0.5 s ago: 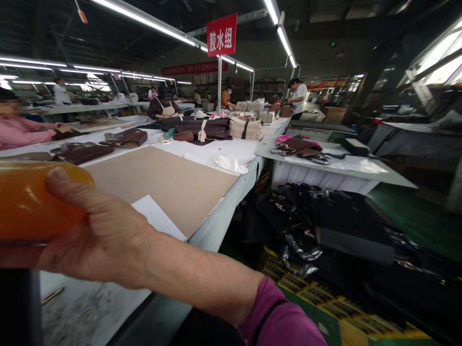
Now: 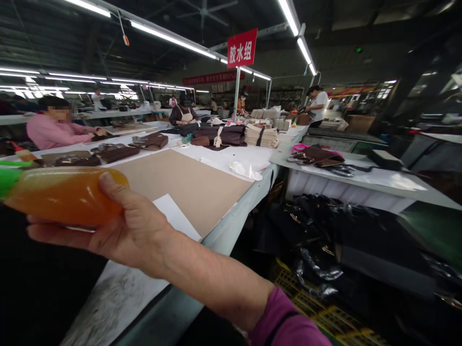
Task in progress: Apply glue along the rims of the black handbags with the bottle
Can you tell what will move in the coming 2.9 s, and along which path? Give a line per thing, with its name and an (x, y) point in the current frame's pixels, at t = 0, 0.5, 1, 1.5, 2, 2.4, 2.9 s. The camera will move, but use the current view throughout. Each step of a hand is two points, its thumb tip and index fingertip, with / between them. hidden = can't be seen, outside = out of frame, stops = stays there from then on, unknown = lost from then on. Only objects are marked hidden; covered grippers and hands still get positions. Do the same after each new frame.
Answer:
glue bottle with green nozzle: hidden (84, 190) (75, 174) (57, 184) (66, 184) stops

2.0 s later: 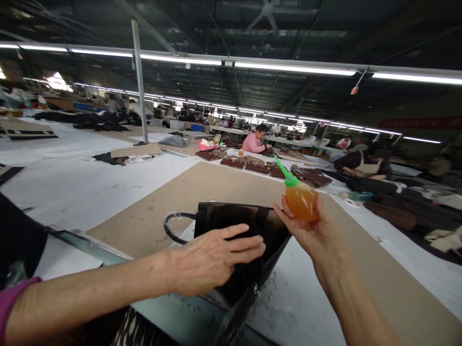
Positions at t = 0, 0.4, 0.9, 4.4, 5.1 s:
black handbag: (240, 264) (236, 260) (240, 262) (191, 291) (189, 302)
glue bottle with green nozzle: (300, 199) (298, 198) (302, 201) (356, 255) (315, 250)
left hand: (231, 270)/(237, 274) (218, 300)/(214, 299) (196, 256)/(190, 267) (218, 217)/(223, 220) (218, 229)/(223, 233)
right hand: (314, 196)/(305, 190) (312, 194)/(302, 189) (314, 196)/(306, 190) (367, 255)/(354, 229) (316, 257)/(324, 230)

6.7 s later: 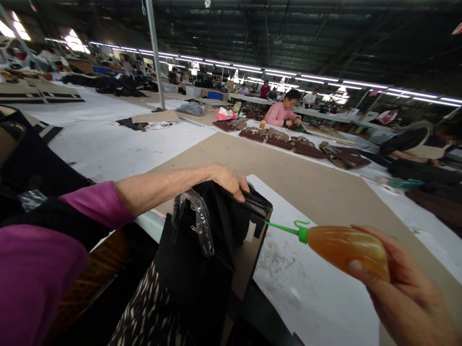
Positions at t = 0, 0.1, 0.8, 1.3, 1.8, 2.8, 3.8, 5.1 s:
black handbag: (211, 264) (212, 268) (212, 261) (214, 257) (214, 255) (219, 203) (216, 218) (212, 224)
glue bottle with green nozzle: (345, 250) (345, 252) (333, 291) (319, 313) (302, 330) (300, 249) (279, 238) (281, 261)
left hand: (240, 203)/(243, 207) (240, 203)/(243, 207) (240, 203)/(242, 207) (240, 204)/(240, 208) (237, 206)/(239, 210) (241, 170)/(241, 171) (231, 187)/(236, 188) (234, 194)/(237, 192)
right hand: (345, 255)/(352, 230) (344, 258)/(352, 232) (334, 298)/(340, 270) (321, 318)/(323, 291) (306, 344)/(305, 304) (305, 249)/(307, 237) (282, 239)/(288, 229) (284, 256)/(284, 247)

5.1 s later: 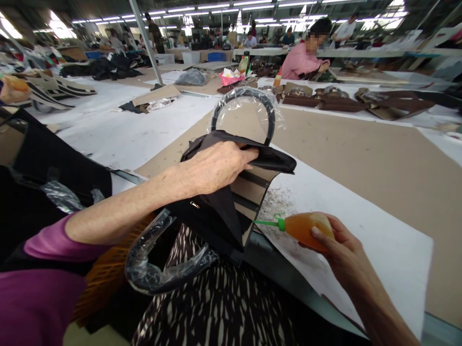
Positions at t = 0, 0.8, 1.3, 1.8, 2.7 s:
glue bottle with green nozzle: (307, 230) (310, 250) (310, 266) (314, 270) (314, 272)
right hand: (311, 226)/(309, 216) (315, 248)/(309, 231) (317, 264)/(307, 247) (321, 264)/(309, 251) (319, 273)/(318, 253)

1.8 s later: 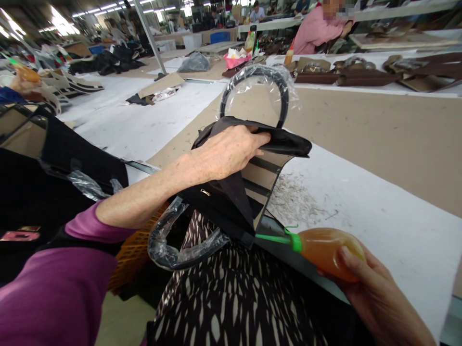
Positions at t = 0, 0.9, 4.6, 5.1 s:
black handbag: (232, 185) (232, 187) (301, 178) (302, 170)
left hand: (259, 150)/(262, 145) (259, 151)/(262, 146) (411, 182)/(358, 147) (314, 181)/(312, 174)
right hand: (337, 247)/(324, 234) (335, 255)/(334, 237) unknown

